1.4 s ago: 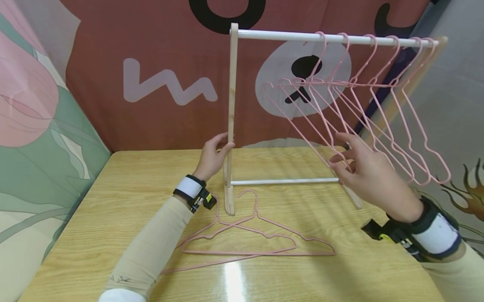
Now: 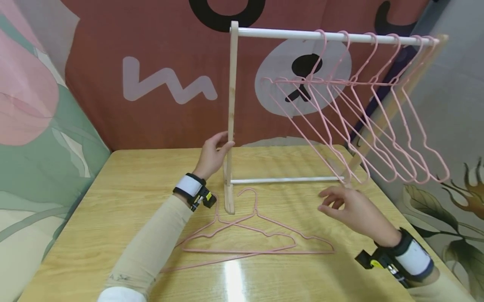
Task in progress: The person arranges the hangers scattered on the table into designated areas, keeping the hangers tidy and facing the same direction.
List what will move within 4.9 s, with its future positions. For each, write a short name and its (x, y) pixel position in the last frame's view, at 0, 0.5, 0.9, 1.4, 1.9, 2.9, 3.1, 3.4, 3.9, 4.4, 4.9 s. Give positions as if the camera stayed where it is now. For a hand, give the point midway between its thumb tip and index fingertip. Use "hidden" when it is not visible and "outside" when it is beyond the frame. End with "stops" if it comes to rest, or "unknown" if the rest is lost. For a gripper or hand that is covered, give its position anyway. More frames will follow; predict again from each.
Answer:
pink wire hanger: (257, 234) (257, 234) (257, 234) (258, 234) (257, 234) (259, 234) (260, 234) (261, 234) (261, 234) (262, 232) (266, 229)
right hand: (320, 203) (311, 225) (306, 234) (303, 237) (303, 238) (304, 239) (304, 238) (306, 237) (310, 237) (312, 232) (320, 227)

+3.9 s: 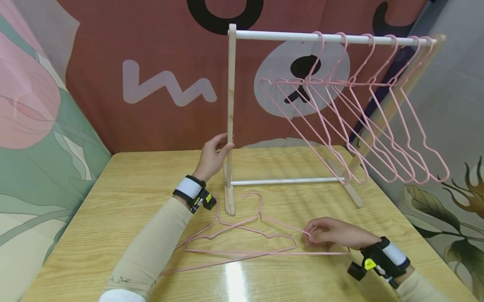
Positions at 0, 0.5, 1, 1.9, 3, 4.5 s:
pink wire hanger: (262, 235) (263, 234) (266, 230) (276, 223) (300, 190) (308, 107)
right hand: (310, 238) (312, 233) (320, 228) (335, 221) (370, 196) (350, 123)

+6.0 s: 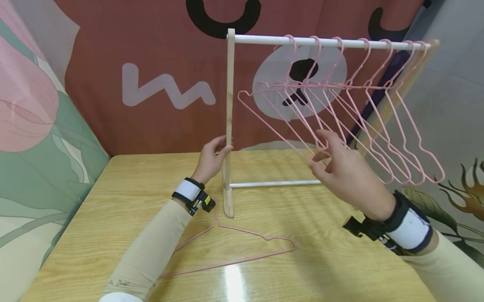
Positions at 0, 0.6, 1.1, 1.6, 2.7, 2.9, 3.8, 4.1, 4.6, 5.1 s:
pink wire hanger: (222, 247) (222, 247) (222, 247) (222, 247) (222, 247) (222, 245) (223, 248) (225, 251) (227, 258) (230, 252)
right hand: (315, 148) (308, 167) (305, 198) (293, 219) (274, 237) (274, 238) (276, 245) (275, 253) (274, 254) (282, 242)

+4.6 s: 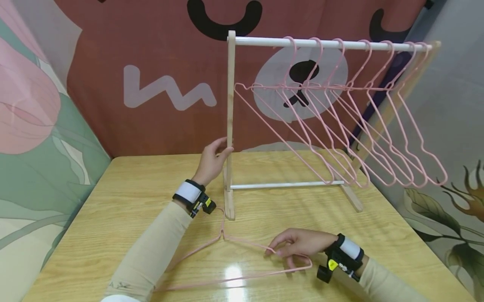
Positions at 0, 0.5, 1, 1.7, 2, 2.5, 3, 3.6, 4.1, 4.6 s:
pink wire hanger: (226, 260) (230, 254) (241, 247) (267, 220) (281, 201) (297, 174) (308, 139) (287, 115) (278, 118) (270, 120)
right hand: (274, 256) (282, 245) (299, 238) (330, 218) (347, 207) (372, 191) (374, 166) (334, 137) (316, 141) (302, 151)

